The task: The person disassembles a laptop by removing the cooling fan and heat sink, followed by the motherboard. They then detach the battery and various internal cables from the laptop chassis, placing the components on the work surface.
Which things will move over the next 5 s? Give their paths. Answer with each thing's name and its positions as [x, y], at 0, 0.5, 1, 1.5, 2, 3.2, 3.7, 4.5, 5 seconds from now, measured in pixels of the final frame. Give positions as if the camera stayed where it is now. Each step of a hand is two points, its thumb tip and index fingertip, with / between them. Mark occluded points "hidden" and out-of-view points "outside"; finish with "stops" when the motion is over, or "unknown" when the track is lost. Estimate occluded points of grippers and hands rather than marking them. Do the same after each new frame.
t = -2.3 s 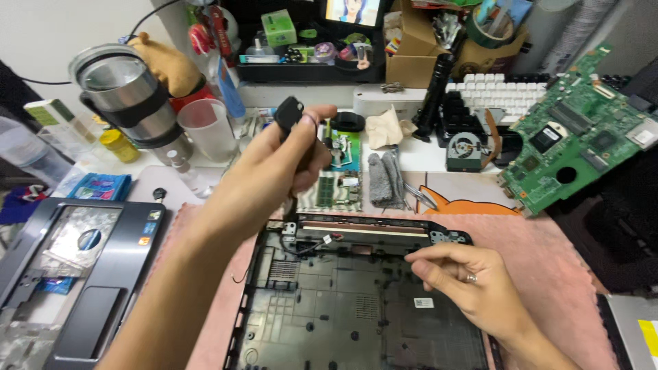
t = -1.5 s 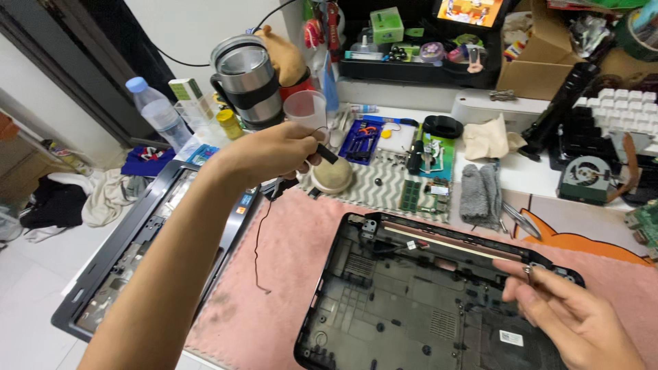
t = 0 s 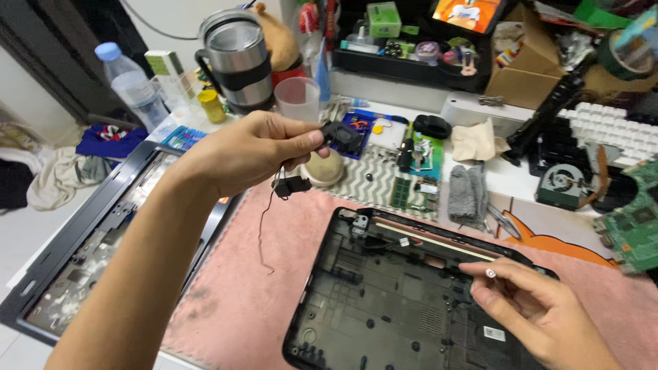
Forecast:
black wired laptop speaker pair: [324, 152] [257, 93] [253, 37] [353, 117] [336, 50] [532, 103] [578, 144] [524, 166] [523, 187]
slim silver screwdriver: [487, 276] [309, 139] [302, 106] [450, 83] [340, 98] [511, 195] [547, 192] hidden hidden
small clear spray bottle: [275, 150] [275, 150] [282, 130] [407, 112] [321, 125] [282, 137] stops
left hand: [321, 136]/[329, 162] [241, 96]/[253, 81] [240, 38]/[253, 22] [345, 116]/[350, 107] [329, 37]/[336, 41] [562, 69]/[575, 59] [627, 105]/[642, 97] [498, 151]/[508, 161] [605, 159]/[592, 177]
right hand: [477, 290]/[461, 272] [303, 154]/[300, 134] [286, 109]/[291, 111] [416, 81]/[424, 90] [326, 103]/[333, 109] [491, 167]/[450, 177] [513, 185]/[506, 176] [498, 203]/[495, 169] [455, 205]/[482, 200]

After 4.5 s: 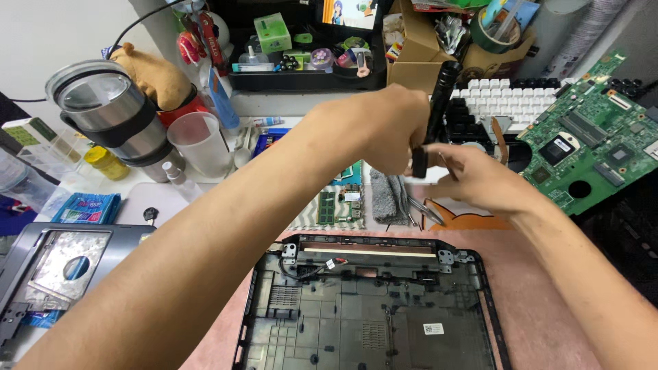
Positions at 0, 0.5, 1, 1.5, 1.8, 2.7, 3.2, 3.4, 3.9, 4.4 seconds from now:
black wired laptop speaker pair: [419, 160] [427, 178] [406, 181] [395, 181] [392, 180] [375, 180] stops
slim silver screwdriver: hidden hidden [436, 180] [457, 185] [466, 198] [490, 264] [411, 253] [381, 255] [311, 262] [317, 253]
left hand: [390, 153]/[402, 160] [468, 151]/[467, 166] [427, 137]/[424, 159] [408, 155]/[395, 167] [403, 147]/[395, 147] [302, 229]/[307, 234] [272, 235]/[281, 224] [260, 241]/[275, 223] [268, 255]/[282, 238] [276, 256]/[277, 245]
right hand: [409, 198]/[402, 164] [382, 202]/[406, 190] [412, 199]/[422, 180] [449, 190]/[441, 188] [455, 201]/[457, 218] [487, 265]/[484, 254] [397, 267]/[386, 240] [344, 278]/[336, 249] [308, 267]/[313, 266] [307, 259]/[314, 263]

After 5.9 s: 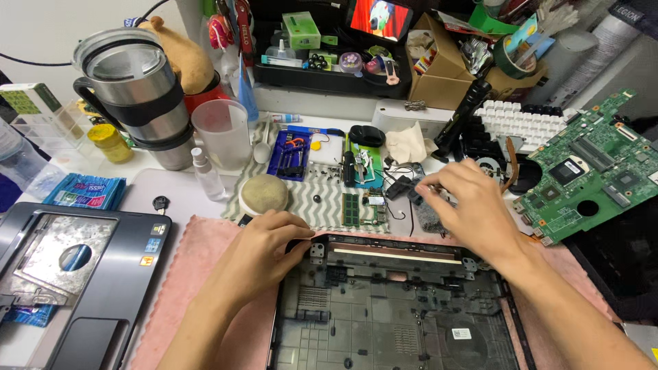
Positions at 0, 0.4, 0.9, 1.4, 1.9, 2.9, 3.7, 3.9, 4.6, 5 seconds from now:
slim silver screwdriver: [435, 188] [436, 190] [437, 193] [438, 196] [482, 236] [498, 281] [528, 254] [515, 250] [488, 260] [492, 262]
power jack cable with white connector: [423, 192] [411, 177] [406, 185] [414, 190] stops
silver metal hinge bracket: [317, 252] [317, 252] [317, 252] [317, 252] [317, 252] [315, 256] hidden hidden [255, 237] [258, 244]
left hand: [310, 243]/[312, 238] [308, 247]/[310, 246] [304, 250]/[307, 248] [299, 250]/[309, 227] [291, 261]/[312, 241] [308, 256]/[310, 253] [292, 264]/[297, 249] [287, 239]/[293, 233] [271, 238]/[276, 231] [274, 248]/[281, 239]
right hand: [419, 192]/[422, 189] [400, 173]/[402, 172] [393, 187]/[394, 174] [437, 206]/[420, 192] [480, 244]/[469, 233] [486, 281]/[480, 270] [514, 254]/[509, 249] [509, 247]/[511, 245] [487, 266]/[482, 256] [482, 267]/[483, 262]

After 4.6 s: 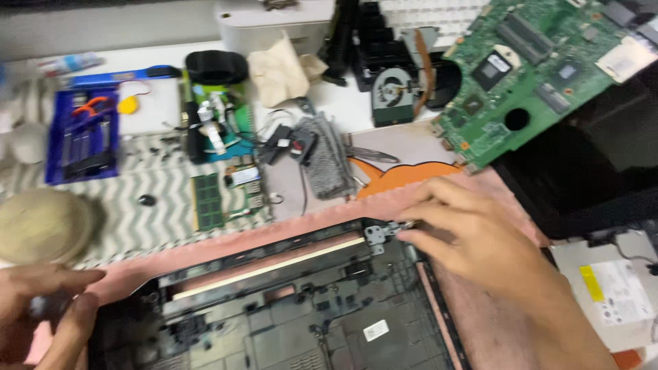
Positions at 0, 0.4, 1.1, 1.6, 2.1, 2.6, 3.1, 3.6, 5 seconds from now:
slim silver screwdriver: [405, 225] [409, 226] [451, 212] [451, 207] [404, 242] [415, 237] [421, 231] [428, 217] [348, 198]
silver metal hinge bracket: [46, 306] [70, 304] [84, 323] [82, 342] [251, 363] hidden hidden hidden [60, 129]
silver metal hinge bracket: [377, 235] [377, 235] [377, 235] [377, 235] [391, 246] [399, 266] [402, 257] [400, 238] [308, 219]
left hand: [90, 288]/[95, 275] [112, 291]/[116, 277] [131, 292]/[138, 286] [135, 300]/[140, 297] [289, 310]/[297, 295] [371, 256]/[370, 248] [370, 240]/[371, 239] [371, 234]/[363, 233] [97, 123]/[99, 132]
right hand: [404, 235]/[398, 220] [398, 237]/[399, 228] [391, 245]/[372, 226] [392, 249]/[370, 229] [409, 251]/[379, 236] [416, 255]/[398, 250] [425, 257]/[416, 245] [415, 241]/[414, 234] [324, 228]/[326, 223]

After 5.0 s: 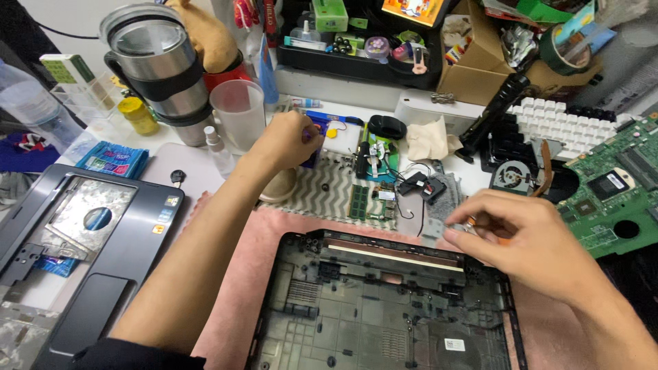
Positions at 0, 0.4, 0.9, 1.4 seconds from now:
slim silver screwdriver: [473, 221] [379, 181] [354, 186] [487, 262]
silver metal hinge bracket: [307, 135] [314, 159] [326, 160] hidden
silver metal hinge bracket: [435, 229] [352, 192] [342, 190] [335, 198]
left hand: [319, 137]/[314, 143] [321, 168]/[330, 164] [332, 168]/[342, 162] [329, 172]/[337, 173]
right hand: [449, 235]/[450, 233] [361, 195]/[361, 186] [337, 201]/[338, 190] [467, 270]/[458, 256]

